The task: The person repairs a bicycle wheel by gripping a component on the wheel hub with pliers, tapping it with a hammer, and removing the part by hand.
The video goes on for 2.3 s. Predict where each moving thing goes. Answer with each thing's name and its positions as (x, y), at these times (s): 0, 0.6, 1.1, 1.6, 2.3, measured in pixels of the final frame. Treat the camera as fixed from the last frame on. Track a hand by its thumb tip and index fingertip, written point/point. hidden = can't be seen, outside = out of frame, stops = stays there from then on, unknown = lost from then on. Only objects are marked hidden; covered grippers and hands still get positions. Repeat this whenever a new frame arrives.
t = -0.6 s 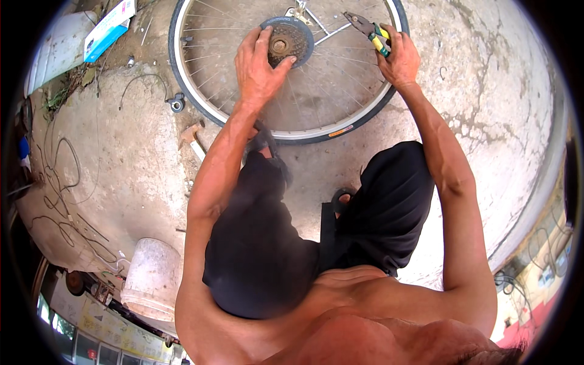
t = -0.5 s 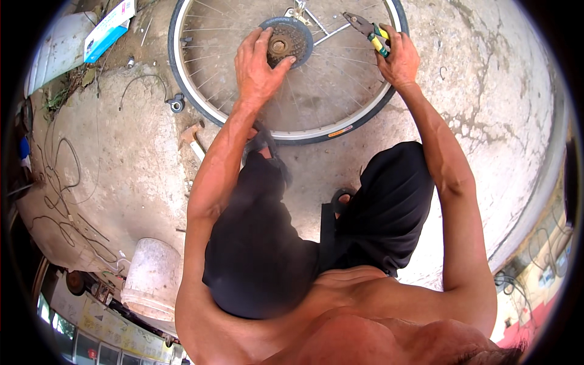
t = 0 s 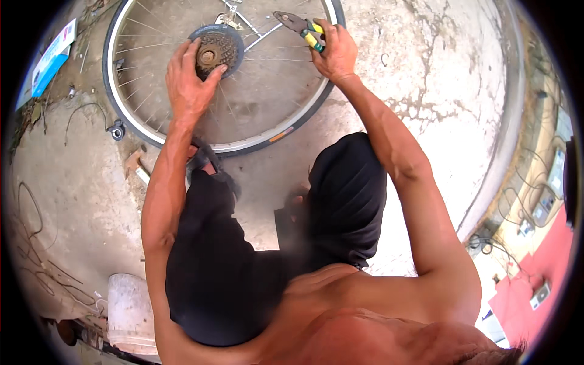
pliers with yellow-green handles: (303, 28) (318, 28) (322, 23) (264, 74) (244, 91)
thin metal pin: hidden hidden hidden (220, 63) (199, 83)
left hand: (228, 65)/(205, 37) (236, 64)/(210, 36) (218, 65)/(197, 39) (215, 77)/(214, 60) (193, 100)/(190, 81)
right hand: (320, 43)/(323, 21) (326, 43)/(329, 20) (308, 47)/(315, 25) (259, 116)/(247, 91) (249, 132)/(233, 107)

